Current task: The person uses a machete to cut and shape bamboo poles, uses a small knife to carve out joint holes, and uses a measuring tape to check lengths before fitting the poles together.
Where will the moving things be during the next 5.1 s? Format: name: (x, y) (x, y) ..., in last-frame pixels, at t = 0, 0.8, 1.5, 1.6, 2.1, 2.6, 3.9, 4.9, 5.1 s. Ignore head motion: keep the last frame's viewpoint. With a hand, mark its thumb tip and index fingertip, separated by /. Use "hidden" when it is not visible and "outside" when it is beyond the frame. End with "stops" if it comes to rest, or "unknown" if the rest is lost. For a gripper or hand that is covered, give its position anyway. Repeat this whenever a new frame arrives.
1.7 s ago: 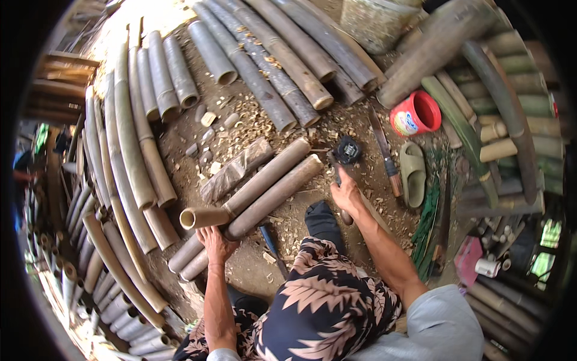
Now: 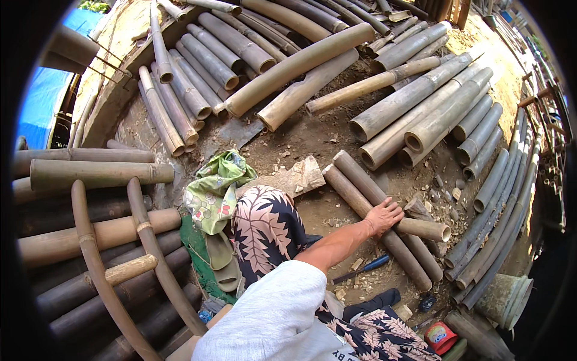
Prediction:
small carving knife: hidden (403, 283) (407, 280) (408, 281) (408, 281) (375, 265) (365, 262) (376, 288) (413, 303)
left hand: (378, 233)/(402, 213) (364, 223)/(392, 202) (360, 211)/(387, 187) (361, 210)/(387, 186) (360, 211)/(384, 193) (365, 227)/(393, 203) (371, 230)/(397, 207) (371, 230)/(398, 208) (369, 226)/(397, 205)
right hand: outside/(488, 358) (417, 288)/(415, 285) (416, 281)/(410, 273) (417, 281)/(410, 273) (418, 282)/(411, 278) (384, 260)/(389, 254) (377, 251)/(375, 251) (386, 277)/(387, 273) (421, 296)/(433, 301)

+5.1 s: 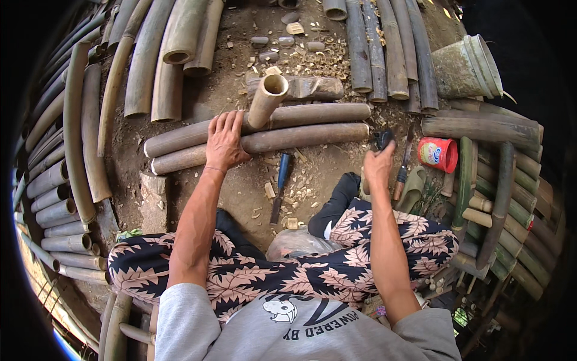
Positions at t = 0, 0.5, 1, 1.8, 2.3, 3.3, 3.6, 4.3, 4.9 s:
bamboo pole with a short side peg: (257, 120) (257, 120) (245, 127) (113, 129) (113, 134) (113, 134) (113, 134) (107, 125) (234, 115)
plain brown bamboo pole: (260, 143) (260, 143) (260, 143) (261, 141) (357, 118) (300, 86) (307, 84) stops
small carving knife: (373, 161) hidden hidden (390, 190) stops
machete with a wooden handle: (404, 164) (404, 164) (404, 164) (404, 164) (404, 164) (404, 164) (404, 164) (403, 169) (421, 146)
left hand: (245, 154)/(241, 111) (255, 150)/(249, 113) (243, 143)/(222, 122) (124, 143)/(104, 144) (320, 172)/(312, 149) (311, 143)/(299, 138) (241, 113)/(217, 110) (114, 143)/(91, 127) (258, 186)/(239, 167)
right hand: (372, 150)/(392, 141) (389, 179)/(395, 174) (359, 158)/(368, 146) (321, 134)/(316, 122) (433, 89)/(440, 58) (372, 229)/(379, 214) (370, 205)/(376, 186) (395, 188)/(407, 182) (413, 171)/(414, 156)

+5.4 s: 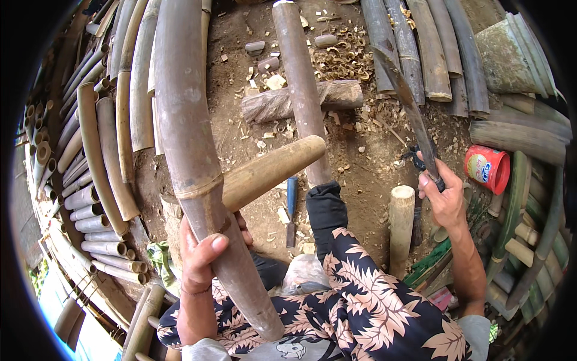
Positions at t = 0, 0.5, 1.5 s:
bamboo pole with a short side peg: (193, 167) (193, 160) (112, 173)
machete with a wooden handle: (418, 131) (384, 141) (511, 192)
left hand: (222, 239)/(227, 207) (218, 234)/(225, 205) (121, 178)/(106, 178)
right hand: (423, 178)/(419, 156) (399, 149)/(399, 139) (512, 207)/(514, 200)

